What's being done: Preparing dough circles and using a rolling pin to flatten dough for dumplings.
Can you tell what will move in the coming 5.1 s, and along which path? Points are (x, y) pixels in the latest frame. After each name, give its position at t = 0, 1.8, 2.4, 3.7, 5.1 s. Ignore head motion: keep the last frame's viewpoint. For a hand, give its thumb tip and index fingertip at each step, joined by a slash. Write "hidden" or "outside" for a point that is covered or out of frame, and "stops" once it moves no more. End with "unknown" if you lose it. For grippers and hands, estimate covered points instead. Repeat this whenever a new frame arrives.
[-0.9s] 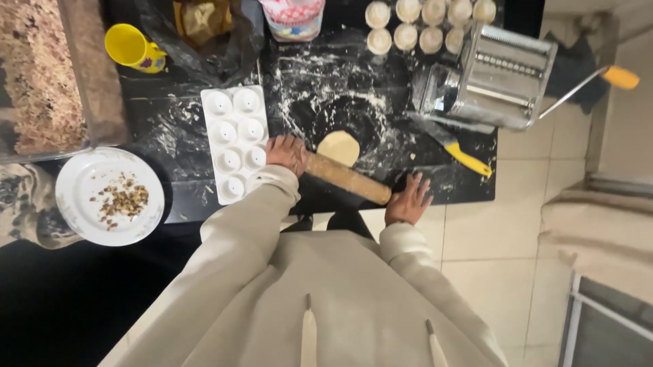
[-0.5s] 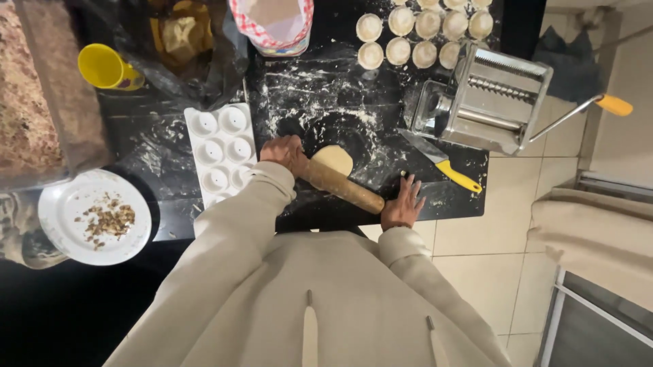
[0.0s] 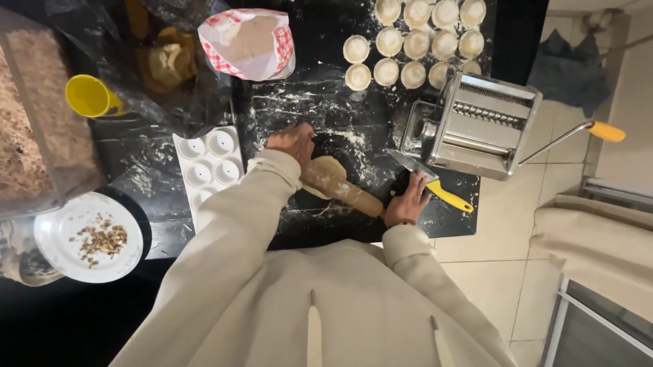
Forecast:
wooden rolling pin: (342, 190) (365, 164) (335, 198) (352, 161) (340, 188)
flat dough circle: (323, 176) (335, 160) stops
left hand: (311, 139)/(308, 133) (316, 175)/(315, 173) (289, 175)/(284, 164) (311, 109)/(314, 90) (292, 153)/(292, 143)
right hand: (399, 197)/(414, 170) (392, 211)/(411, 198) (364, 213)/(379, 194) (405, 167)/(430, 156) (393, 201)/(411, 175)

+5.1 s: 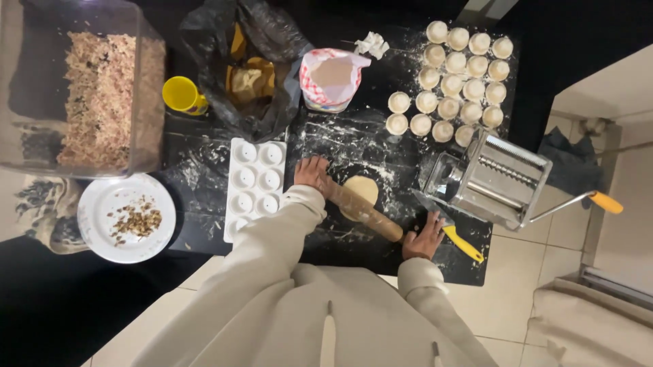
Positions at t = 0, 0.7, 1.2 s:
wooden rolling pin: (364, 212) (385, 200) (366, 192)
left hand: (327, 173)/(328, 163) (363, 124)/(364, 116) (339, 142)/(336, 125)
right hand: (412, 233)/(431, 211) (434, 211)/(448, 205) (406, 210)/(422, 197)

